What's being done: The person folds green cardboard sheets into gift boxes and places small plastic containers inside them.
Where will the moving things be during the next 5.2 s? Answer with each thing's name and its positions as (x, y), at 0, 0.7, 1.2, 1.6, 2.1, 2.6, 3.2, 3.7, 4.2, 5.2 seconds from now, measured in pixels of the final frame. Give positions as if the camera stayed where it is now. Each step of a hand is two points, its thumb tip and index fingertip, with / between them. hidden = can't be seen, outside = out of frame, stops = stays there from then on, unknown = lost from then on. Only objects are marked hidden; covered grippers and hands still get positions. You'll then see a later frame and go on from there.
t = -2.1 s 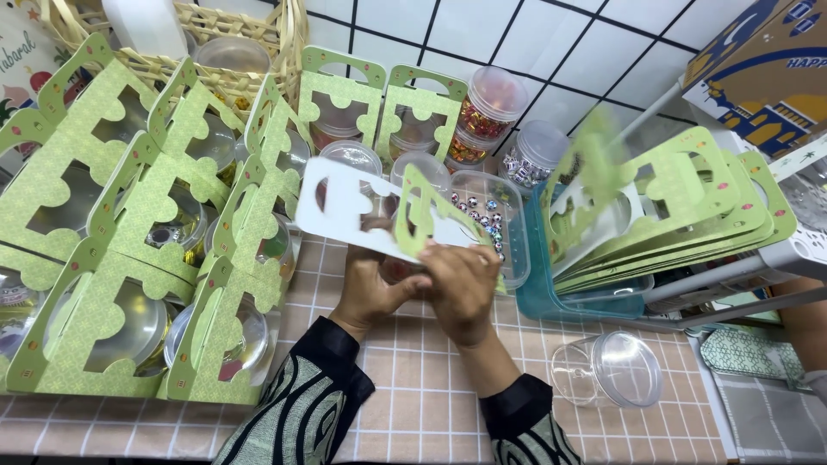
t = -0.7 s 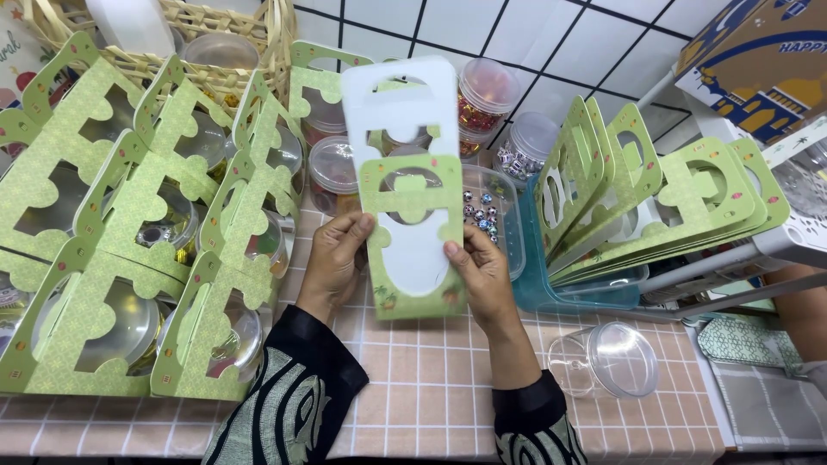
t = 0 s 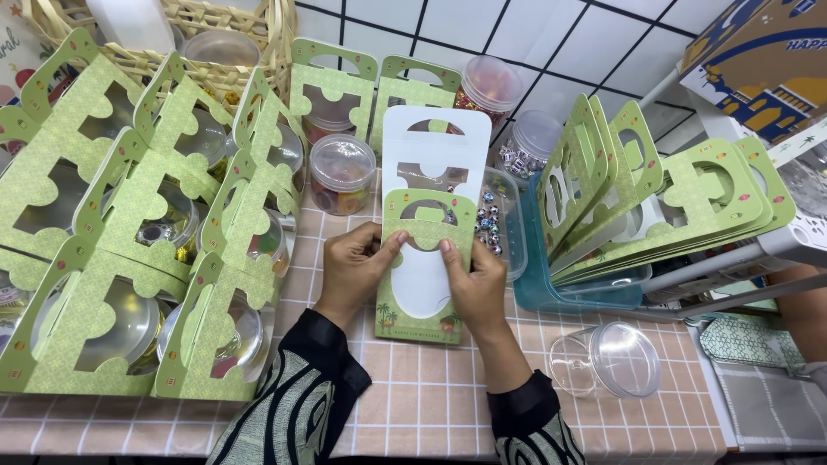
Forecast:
green cardboard gift box sheet: (428, 232) (426, 248) (424, 248) (420, 249) (421, 249) (421, 247) (420, 247) (405, 232) (403, 232) (435, 171)
left hand: (404, 230)/(396, 245) (414, 246)/(406, 234) (413, 246)/(408, 237) (410, 245)/(408, 242) (409, 248)/(404, 241) (412, 246)/(405, 240) (411, 244)/(407, 240) (394, 223)/(390, 222) (380, 217)/(387, 230) (402, 232)/(396, 226)
right hand: (441, 238)/(439, 251) (435, 246)/(442, 238) (433, 247)/(441, 238) (428, 252)/(436, 241) (430, 250)/(437, 239) (431, 250)/(437, 240) (434, 248)/(436, 243) (431, 246)/(433, 239) (431, 247)/(432, 243) (425, 255)/(446, 228)

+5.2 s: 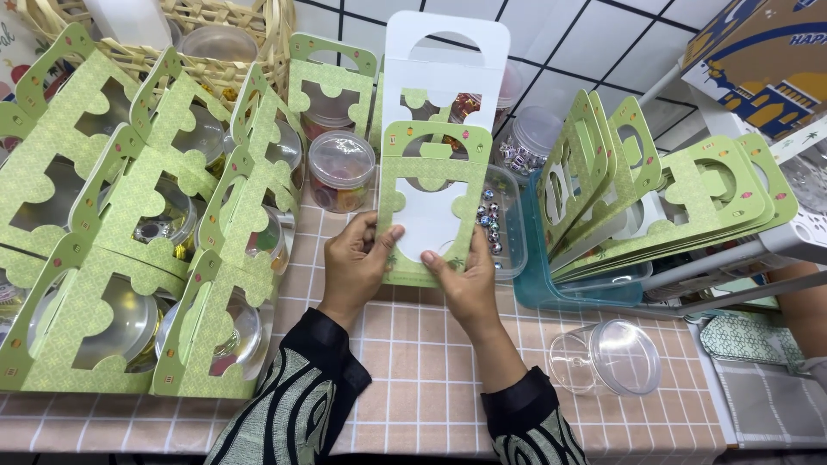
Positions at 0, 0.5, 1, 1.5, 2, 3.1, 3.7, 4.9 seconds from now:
green cardboard gift box sheet: (434, 168) (411, 155) (396, 153) (381, 149) (381, 148) (378, 145) (384, 162) (395, 233)
left hand: (401, 230)/(395, 223) (384, 223)/(378, 214) (374, 219)/(368, 210) (371, 221)/(366, 218) (368, 219)/(364, 214) (366, 215)/(363, 213) (349, 214)/(353, 188) (387, 242)/(384, 229)
right hand: (424, 253)/(445, 225) (412, 254)/(431, 230) (414, 255)/(424, 247) (399, 260)/(391, 290) (420, 248)/(395, 285) (436, 248)/(416, 263) (455, 239)/(463, 210) (454, 252)/(450, 232)

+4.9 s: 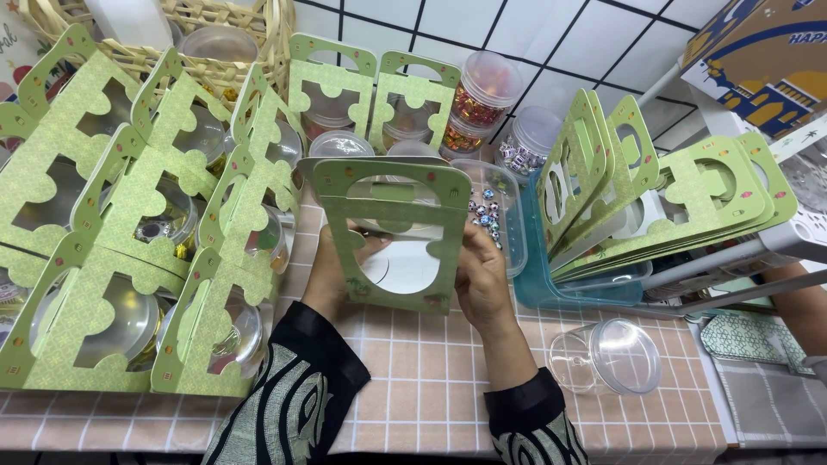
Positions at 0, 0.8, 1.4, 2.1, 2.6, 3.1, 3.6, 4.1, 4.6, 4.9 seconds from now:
green cardboard gift box sheet: (395, 232) (385, 200) (380, 175) (450, 148) (450, 167) (451, 165) (445, 163) (445, 161) (439, 163) (423, 161)
left hand: (387, 241)/(384, 228) (377, 233)/(384, 225) (364, 227)/(368, 222) (380, 228)/(384, 212) (396, 233)/(397, 227) (399, 229)/(399, 220) (403, 241)/(395, 215) (403, 242)/(396, 218) (359, 207)/(396, 220) (362, 207)/(392, 221)
right hand: (454, 252)/(450, 232) (419, 265)/(434, 231) (423, 260)/(431, 245) (453, 243)/(441, 251) (438, 241)/(445, 232) (442, 237)/(451, 227) (433, 242)/(445, 233) (434, 241)/(447, 240) (433, 243)/(448, 225) (430, 250)/(471, 201)

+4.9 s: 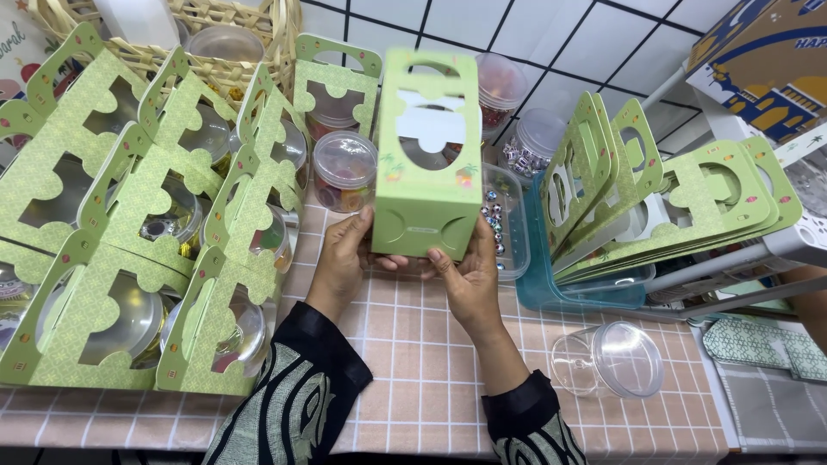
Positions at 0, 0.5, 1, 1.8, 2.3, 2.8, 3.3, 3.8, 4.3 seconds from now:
green cardboard gift box sheet: (428, 161) (387, 174) (430, 226) (394, 220) (393, 239) (366, 247) (399, 269) (414, 279) (403, 289)
small clear lidded jar of colorful items: (414, 255) (414, 255) (414, 255) (414, 255) (414, 255) (416, 229) (513, 241) (423, 287) (404, 299)
left hand: (366, 207)/(396, 222) (370, 214)/(380, 215) (369, 218)/(369, 217) (354, 199)/(366, 193) (355, 207)/(342, 195) (334, 202)/(326, 191) (368, 231)/(366, 221) (385, 255)/(362, 228) (384, 260)/(358, 230)
right hand: (434, 251)/(475, 203) (432, 256)/(430, 254) (469, 258)/(454, 237) (459, 268)/(458, 261) (485, 269)/(469, 266) (399, 261)/(424, 215) (538, 273)/(566, 234) (420, 330)/(438, 256) (418, 340)/(399, 256)

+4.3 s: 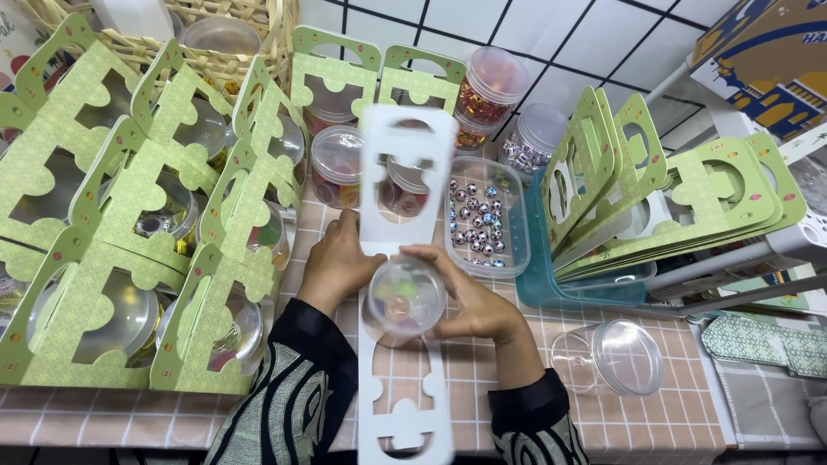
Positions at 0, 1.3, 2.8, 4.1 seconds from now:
small clear lidded jar of colorful items: (404, 297) (404, 312) (398, 277) (407, 269)
left hand: (384, 258)/(358, 227) (368, 248)/(367, 232) (370, 223)/(358, 209) (353, 216)/(365, 206)
right hand: (419, 339)/(399, 254) (424, 358)/(417, 261) (392, 332)/(416, 216) (415, 316)/(427, 227)

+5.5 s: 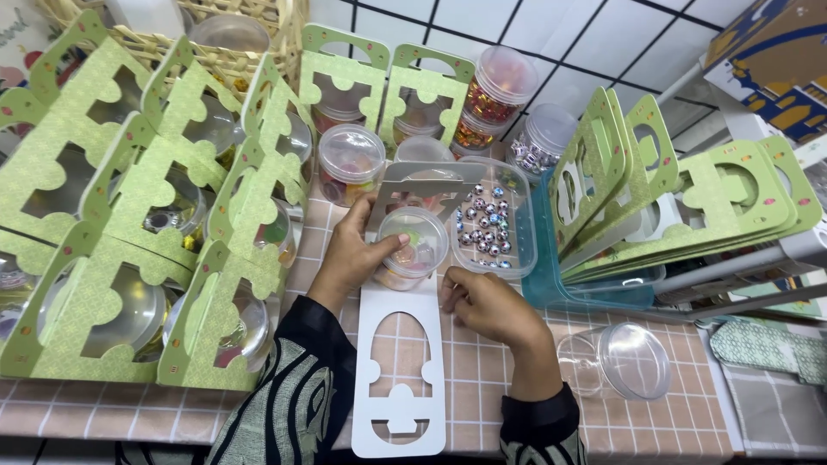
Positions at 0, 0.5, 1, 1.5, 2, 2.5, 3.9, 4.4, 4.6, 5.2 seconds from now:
green cardboard gift box sheet: (404, 297) (412, 251) (415, 264) (419, 256) (417, 252) (407, 266) (422, 260) (419, 255) (420, 256) (433, 253)
small clear lidded jar of colorful items: (410, 248) (405, 247) (411, 278) (406, 277) (399, 274) (396, 281) (422, 277) (410, 273) (409, 274) (416, 269)
left hand: (409, 241)/(395, 201) (403, 237)/(395, 201) (399, 237)/(411, 232) (405, 240)/(402, 220) (410, 227)/(381, 207) (376, 239)/(421, 200) (402, 234)/(415, 213) (395, 217)/(400, 231) (402, 220)/(402, 209) (424, 249)/(422, 230)
right hand: (462, 305)/(447, 304) (436, 326)/(427, 290) (443, 264)/(507, 194) (450, 259)/(459, 256) (435, 267)/(440, 255) (397, 305)/(410, 268) (448, 246)/(455, 234) (444, 258)/(444, 261) (448, 253)/(442, 261) (444, 267)/(455, 248)

